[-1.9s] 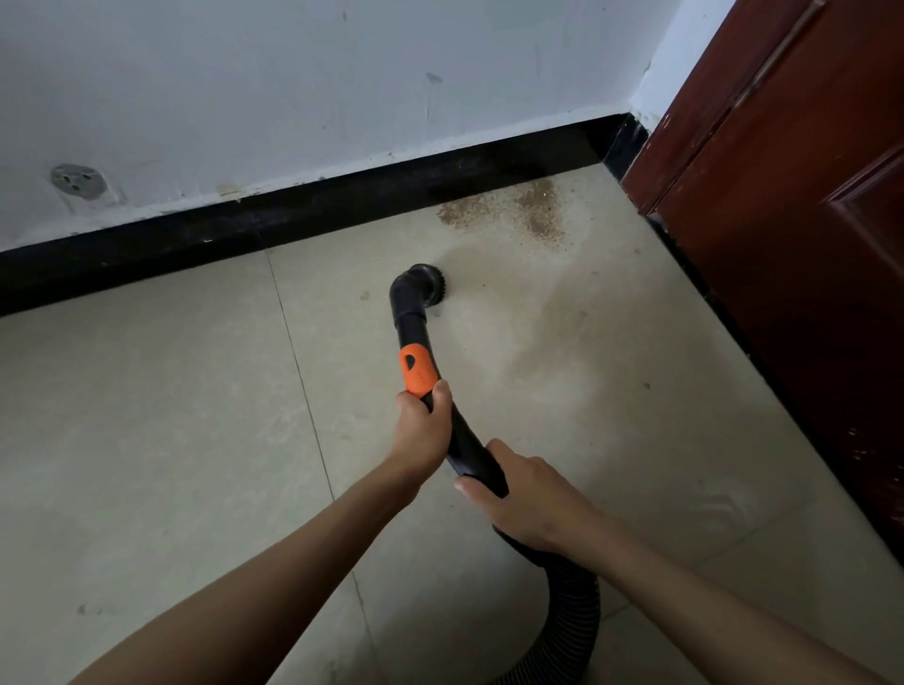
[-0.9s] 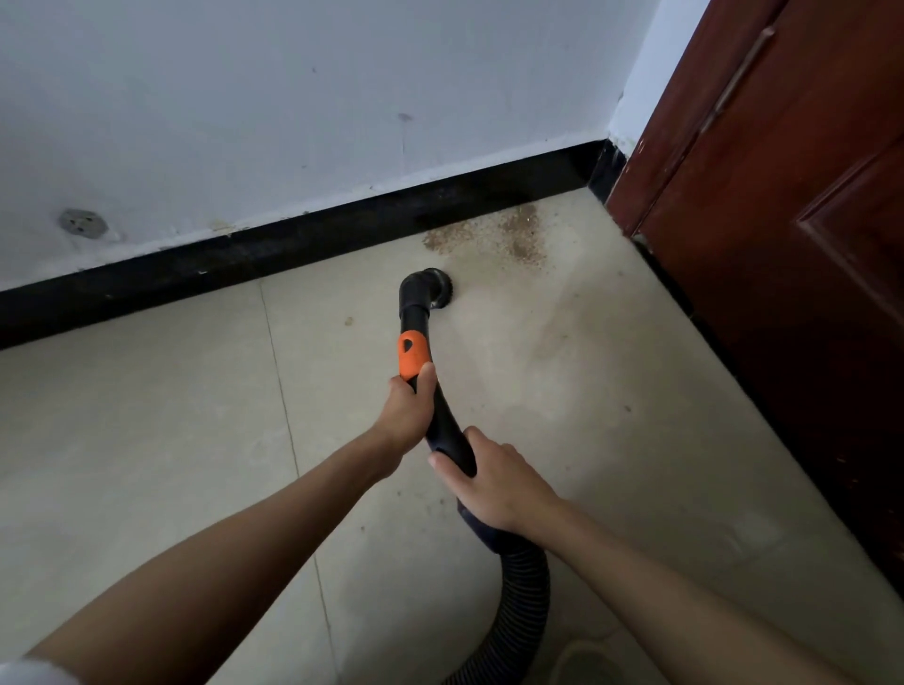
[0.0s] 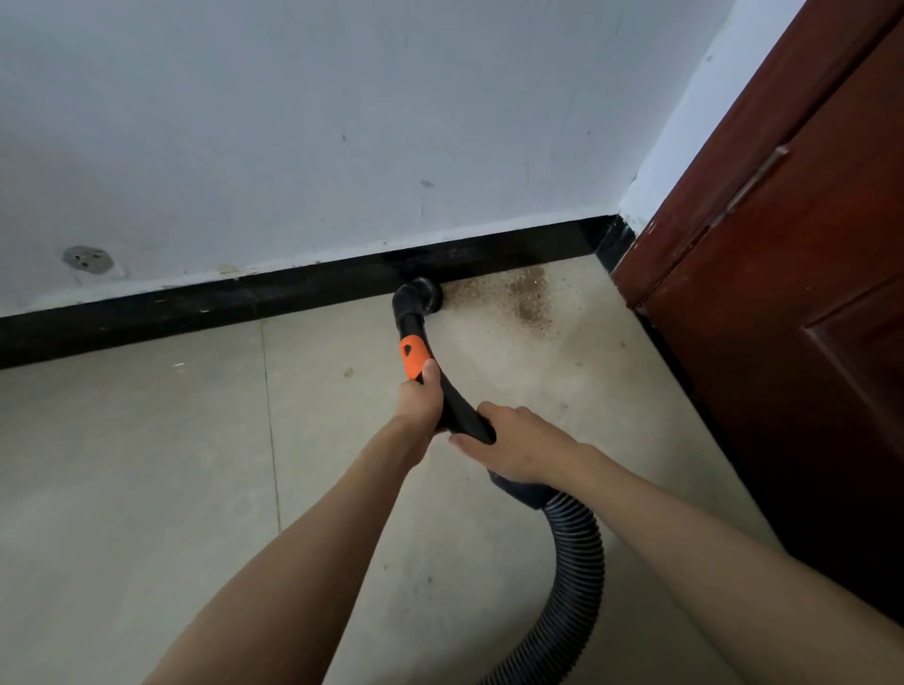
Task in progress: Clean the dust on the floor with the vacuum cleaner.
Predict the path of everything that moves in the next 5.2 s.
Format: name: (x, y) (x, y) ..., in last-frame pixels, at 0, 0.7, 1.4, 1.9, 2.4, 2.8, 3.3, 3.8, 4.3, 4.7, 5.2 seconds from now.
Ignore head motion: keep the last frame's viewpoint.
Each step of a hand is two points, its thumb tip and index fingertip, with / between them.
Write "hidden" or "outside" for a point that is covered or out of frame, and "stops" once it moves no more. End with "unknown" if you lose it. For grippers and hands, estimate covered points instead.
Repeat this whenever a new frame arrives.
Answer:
black ribbed vacuum hose with handle and brush nozzle: (462, 415) (492, 408) (476, 429) (522, 435) (521, 465) (553, 480) (556, 521) (546, 550) (589, 604) (630, 604) (610, 493)
left hand: (429, 365)/(435, 386) (465, 348)/(463, 372) (441, 370)/(442, 393) (497, 370)/(490, 396) (497, 397)/(487, 418) (532, 408)/(518, 426) (529, 442)/(517, 462) (515, 473)/(506, 491) (548, 514)/(544, 541) (593, 506)/(584, 530) (596, 421)/(592, 452)
right hand: (449, 433)/(478, 437) (478, 420)/(499, 431) (468, 442)/(490, 448) (510, 450)/(528, 461) (512, 483)/(531, 493) (543, 498)/(560, 510) (548, 544)/(567, 551) (546, 584)/(556, 572) (585, 638)/(593, 631) (619, 633)/(640, 651) (598, 510)/(614, 525)

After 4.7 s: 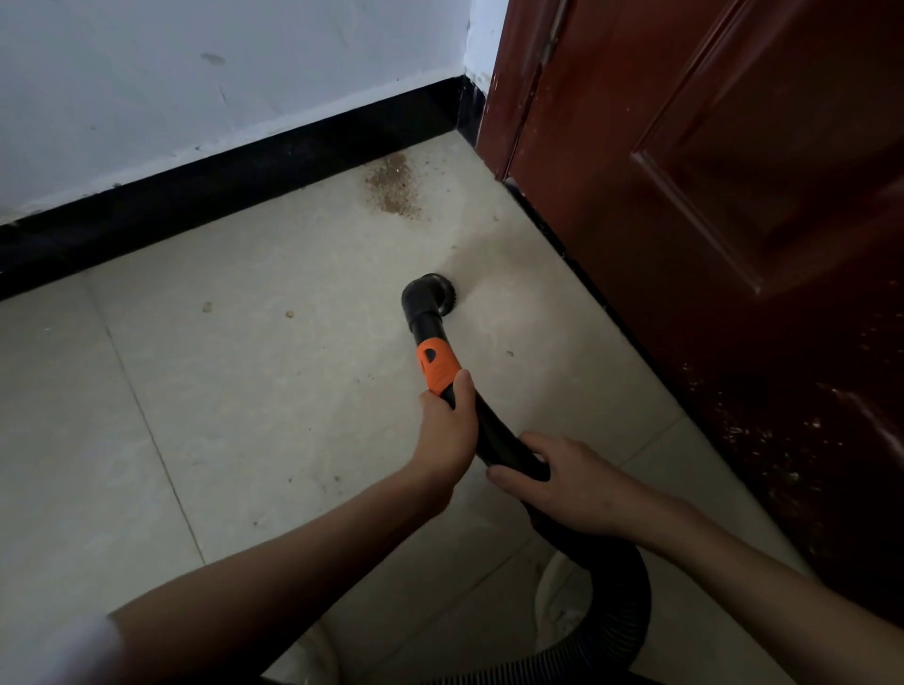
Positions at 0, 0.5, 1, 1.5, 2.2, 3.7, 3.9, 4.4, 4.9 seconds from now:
black ribbed vacuum hose with handle and brush nozzle: (499, 441) (478, 354) (399, 333) (416, 290) (431, 268) (451, 333) (456, 325) (443, 299) (467, 345)
left hand: (459, 368)/(459, 393) (457, 292)/(463, 323) (360, 278)/(368, 303) (380, 238)/(393, 265) (397, 216)/(407, 241) (418, 277)/(414, 298) (425, 268)/(420, 290) (413, 242)/(411, 268) (436, 287)/(433, 308)
right hand: (485, 465)/(509, 474) (461, 370)/(484, 381) (385, 351)/(415, 355) (401, 302)/(423, 311) (419, 281)/(437, 286) (440, 351)/(461, 356) (444, 341)/(466, 348) (431, 311)/(454, 317) (458, 359)/(475, 364)

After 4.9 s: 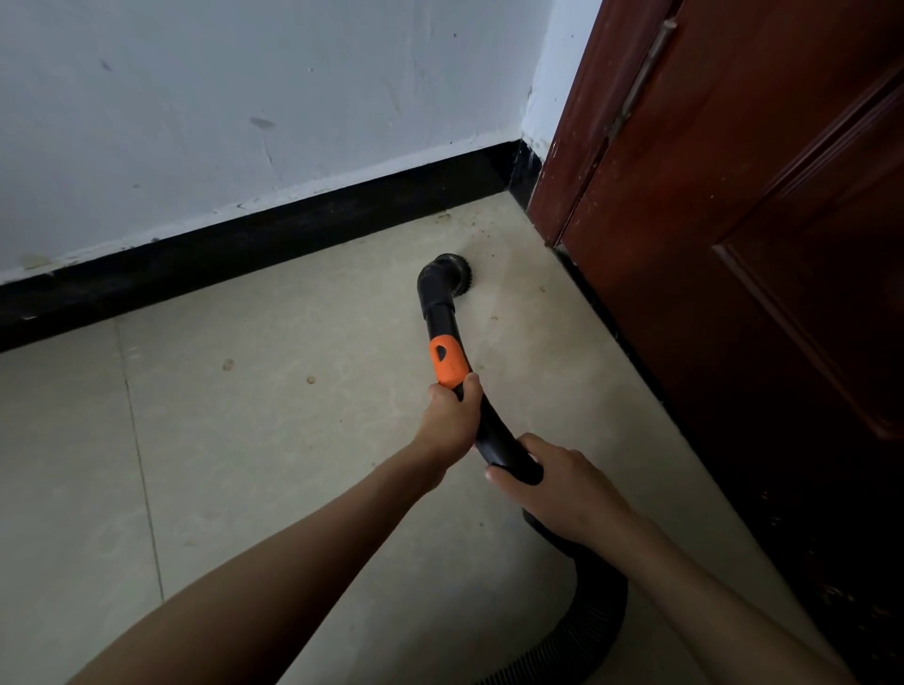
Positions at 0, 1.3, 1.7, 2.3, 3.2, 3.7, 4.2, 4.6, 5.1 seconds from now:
black ribbed vacuum hose with handle and brush nozzle: (499, 443) (474, 360) (513, 335) (520, 325) (485, 401) (524, 422) (524, 473) (514, 486) (517, 530)
left hand: (470, 371)/(465, 391) (439, 295)/(441, 320) (487, 272)/(488, 295) (511, 262)/(507, 285) (472, 330)/(467, 351) (520, 347)/(507, 369) (520, 391)/(506, 407) (517, 410)/(504, 426) (518, 447)/(504, 457)
right hand: (487, 464)/(506, 468) (460, 372)/(481, 378) (499, 348)/(519, 360) (503, 333)/(523, 349) (468, 414)/(495, 424) (503, 434)/(525, 452) (505, 492)/(528, 513) (494, 510)/(515, 530) (497, 558)/(521, 572)

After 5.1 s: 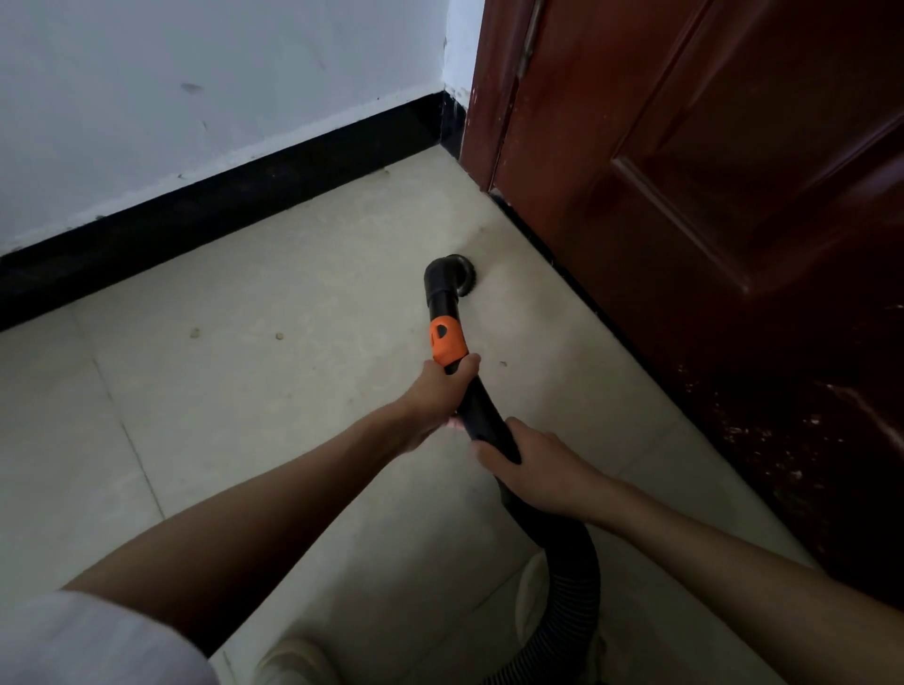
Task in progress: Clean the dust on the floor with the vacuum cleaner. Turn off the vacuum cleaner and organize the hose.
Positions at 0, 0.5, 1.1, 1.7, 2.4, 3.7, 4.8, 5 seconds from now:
black ribbed vacuum hose with handle and brush nozzle: (483, 419) (387, 382) (307, 338) hidden hidden hidden hidden hidden
left hand: (476, 353)/(467, 369) (367, 320)/(369, 348) (259, 308)/(291, 341) unknown
right hand: (469, 439)/(491, 450) (370, 402)/(396, 407) (284, 377)/(307, 376) unknown

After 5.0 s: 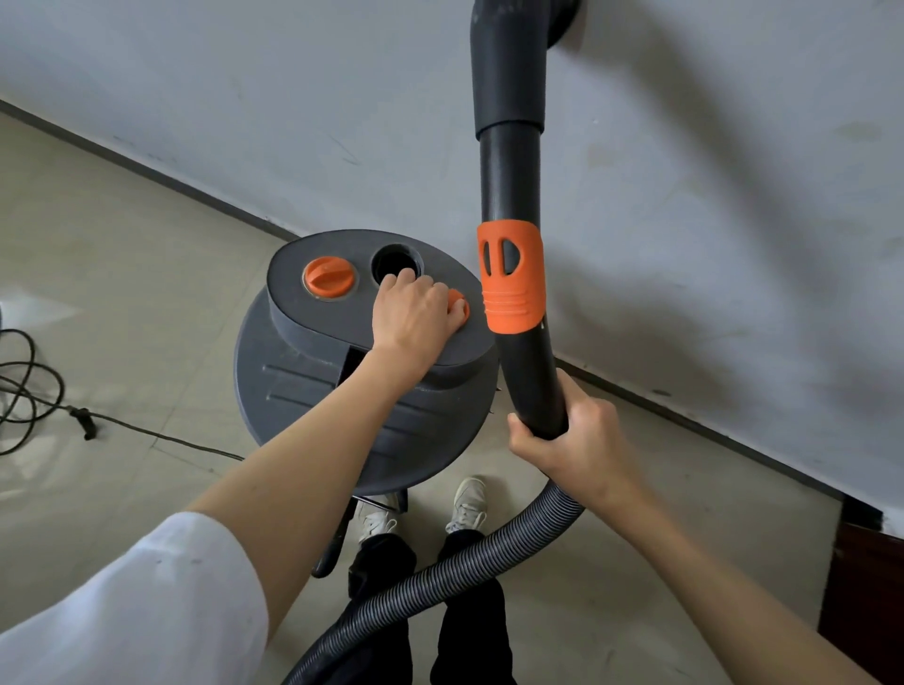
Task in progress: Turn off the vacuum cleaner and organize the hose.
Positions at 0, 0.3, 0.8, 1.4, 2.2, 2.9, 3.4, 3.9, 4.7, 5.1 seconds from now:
black ribbed vacuum hose with handle and brush nozzle: (538, 398) (536, 396) (503, 396) (468, 389) (453, 391) (490, 501) (482, 422) (396, 408) (370, 318) (58, 352)
left hand: (448, 287)/(428, 307) (444, 290)/(432, 313) (345, 274)/(324, 268) (334, 261)/(302, 259) (331, 264)/(303, 265) (358, 425)/(329, 388) (330, 420)/(316, 378) (328, 398)/(326, 337) outside outside
right hand: (505, 417)/(541, 418) (503, 413)/(534, 410) (468, 409)/(495, 400) (435, 404)/(458, 396) (421, 403)/(444, 398) (447, 456)/(464, 420) (461, 440)/(481, 402) (376, 452)/(391, 399) (495, 422)/(535, 376) (209, 437)/(196, 304)

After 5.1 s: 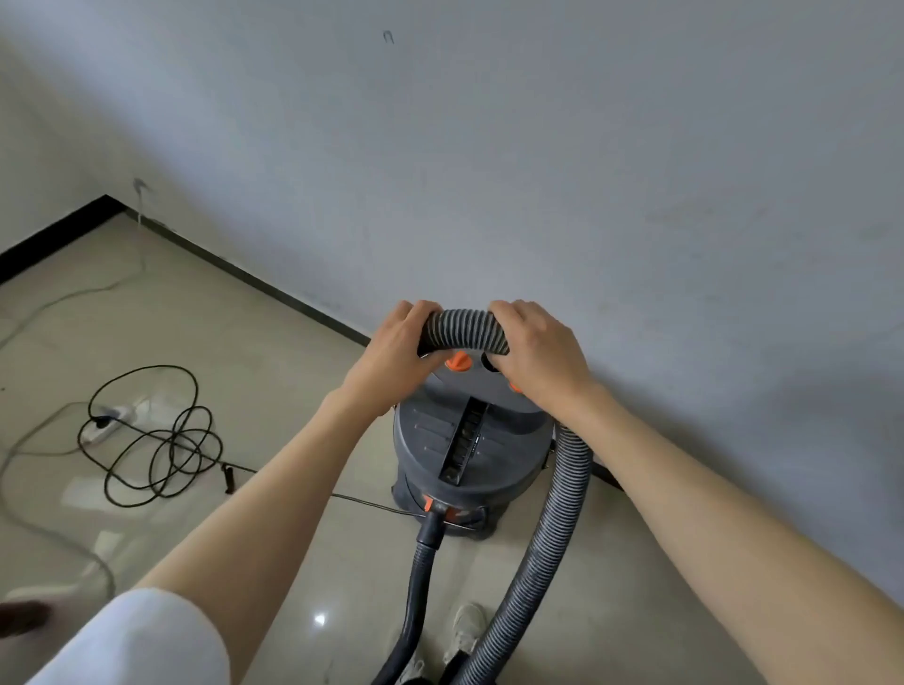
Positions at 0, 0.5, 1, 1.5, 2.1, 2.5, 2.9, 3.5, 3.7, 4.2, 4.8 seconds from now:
black ribbed vacuum hose with handle and brush nozzle: (469, 329) (503, 334) (509, 311) (492, 279) (457, 326) (414, 209) (382, 51) (417, 123) (456, 225) (487, 291) (508, 267)
left hand: (450, 349)/(442, 308) (430, 322)/(419, 283) (412, 359)/(393, 329) (382, 334)/(372, 290) (486, 392)/(466, 370) (371, 293)/(366, 249) (289, 161)/(274, 73) (299, 162)/(308, 100) (361, 240)/(384, 194) (441, 308)/(440, 280) (536, 481)/(540, 430)
right hand: (489, 356)/(499, 321) (501, 459)/(517, 453) (595, 338)/(592, 314) (541, 334)/(555, 318) (439, 263)/(446, 275) (458, 222)/(479, 190) (508, 133)/(535, 110) (491, 187)/(547, 159) (522, 286)/(565, 266) (534, 340)/(557, 341) (583, 313)/(583, 346)

